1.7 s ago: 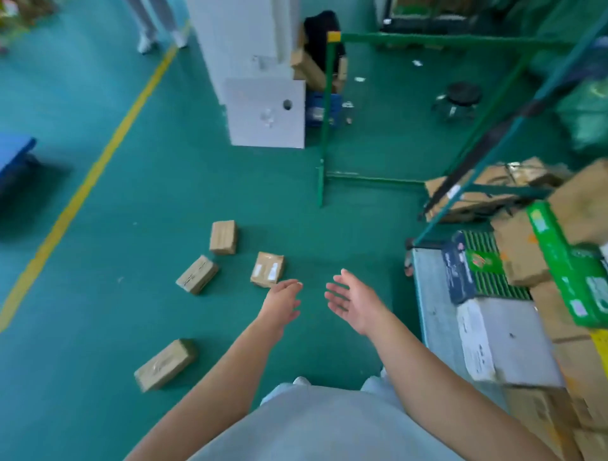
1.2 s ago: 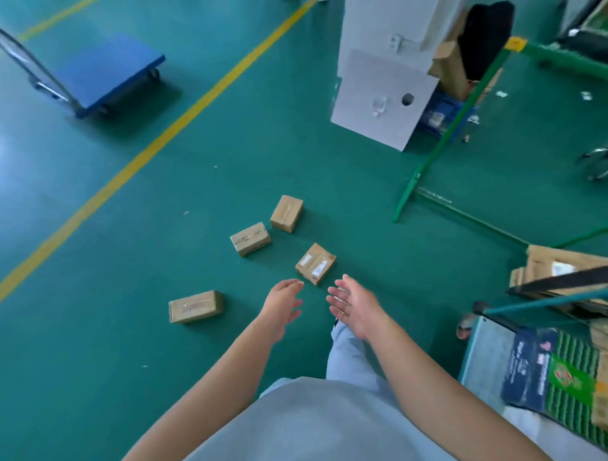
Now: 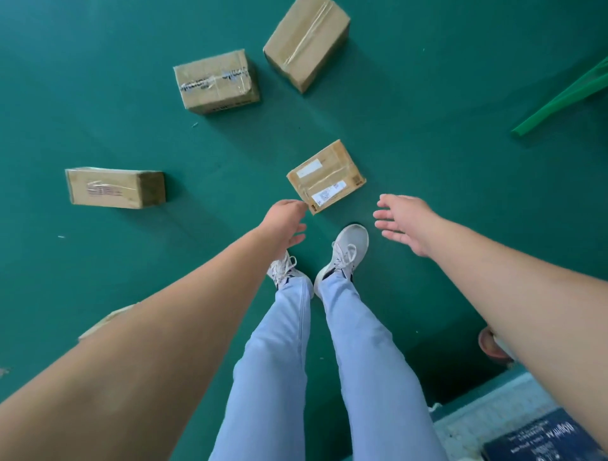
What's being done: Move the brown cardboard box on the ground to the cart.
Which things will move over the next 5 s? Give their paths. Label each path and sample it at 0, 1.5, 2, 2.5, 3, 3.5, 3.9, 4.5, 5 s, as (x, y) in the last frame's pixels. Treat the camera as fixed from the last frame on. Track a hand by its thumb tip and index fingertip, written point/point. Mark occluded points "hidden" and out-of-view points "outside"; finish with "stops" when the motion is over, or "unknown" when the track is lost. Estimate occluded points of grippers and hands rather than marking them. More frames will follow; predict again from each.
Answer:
brown SF cardboard box with two white labels: (326, 177) (342, 175) (428, 177) hidden hidden hidden hidden hidden outside
left hand: (303, 205)/(304, 204) (319, 188)/(312, 183) (331, 165)/(303, 147) unknown
right hand: (381, 199)/(377, 206) (358, 185)/(373, 183) (515, 227)/(511, 249) unknown

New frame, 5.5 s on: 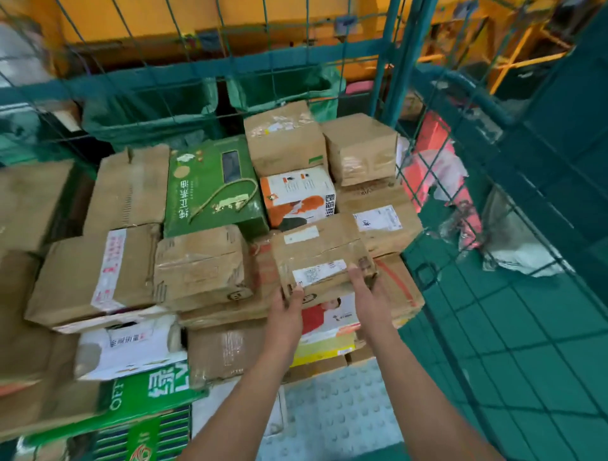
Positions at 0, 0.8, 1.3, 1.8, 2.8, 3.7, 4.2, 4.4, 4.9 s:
brown SF cardboard box with two white labels: (321, 257) (318, 248) (315, 242) (314, 249) stops
left hand: (301, 280)/(293, 278) (294, 271)/(286, 266) (292, 262)/(280, 242) (269, 345)/(248, 326) unknown
right hand: (356, 263)/(373, 268) (343, 254)/(359, 270) (335, 246)/(352, 261) (292, 318)/(287, 322) unknown

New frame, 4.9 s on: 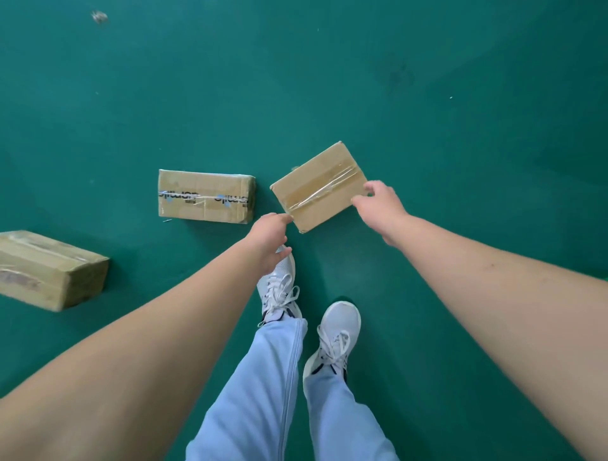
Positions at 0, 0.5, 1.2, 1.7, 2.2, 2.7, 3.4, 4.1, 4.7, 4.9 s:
left hand: (291, 222)/(287, 221) (297, 207)/(288, 206) unknown
right hand: (357, 198)/(363, 183) (346, 190)/(360, 182) unknown

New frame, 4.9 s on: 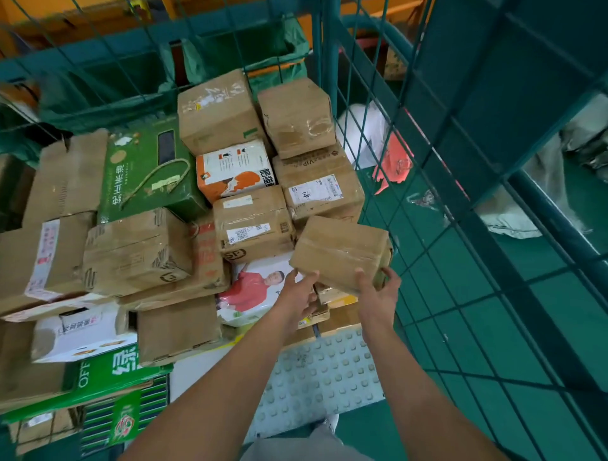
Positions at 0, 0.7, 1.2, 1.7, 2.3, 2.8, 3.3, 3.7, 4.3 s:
left hand: (319, 271)/(304, 268) (330, 278)/(324, 276) (318, 281)/(308, 285) (314, 276)/(303, 273) (320, 278)/(306, 271) (180, 430)/(179, 417) outside unknown
right hand: (359, 268)/(382, 267) (364, 264)/(385, 262) (351, 261)/(371, 246) (362, 243)/(379, 226) (351, 278)/(364, 246) (209, 403)/(207, 406) outside unknown

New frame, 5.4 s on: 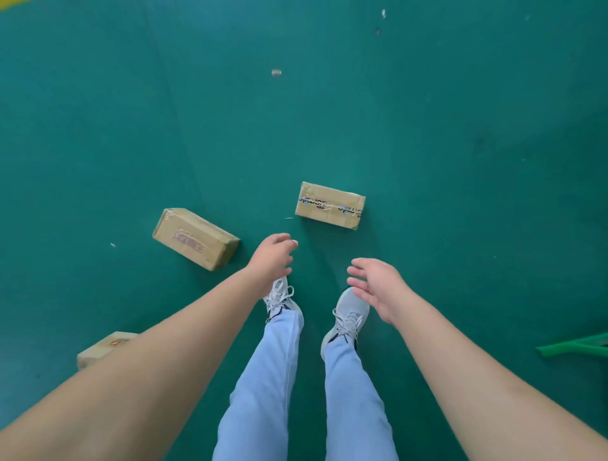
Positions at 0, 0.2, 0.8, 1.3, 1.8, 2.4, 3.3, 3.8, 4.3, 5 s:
brown cardboard box with blue and black printed tape: (330, 205) (330, 205) (325, 211) (223, 219) outside hidden outside outside outside hidden
left hand: (294, 244)/(291, 240) (300, 220)/(288, 214) (299, 209)/(289, 204) (105, 245)/(112, 227) unknown
right hand: (356, 264)/(353, 264) (355, 238)/(357, 234) (344, 227)/(356, 225) (261, 210)/(300, 207) unknown

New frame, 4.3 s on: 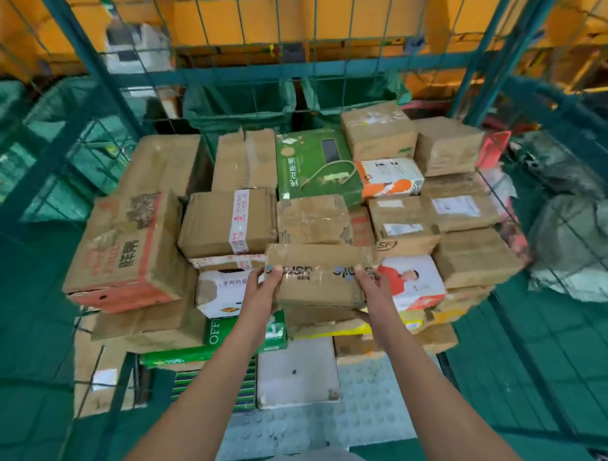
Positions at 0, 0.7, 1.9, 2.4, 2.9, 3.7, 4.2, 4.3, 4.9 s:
brown cardboard box with blue and black printed tape: (318, 275) (325, 215) (206, 142) (205, 147) (205, 147) hidden hidden hidden hidden
left hand: (278, 268)/(269, 266) (290, 203)/(284, 204) (177, 140)/(170, 148) (185, 174)/(188, 175) (341, 327)/(342, 321) unknown
right hand: (358, 268)/(364, 271) (367, 209)/(373, 216) (192, 148)/(206, 165) (203, 174)/(216, 184) (360, 344)/(355, 338) unknown

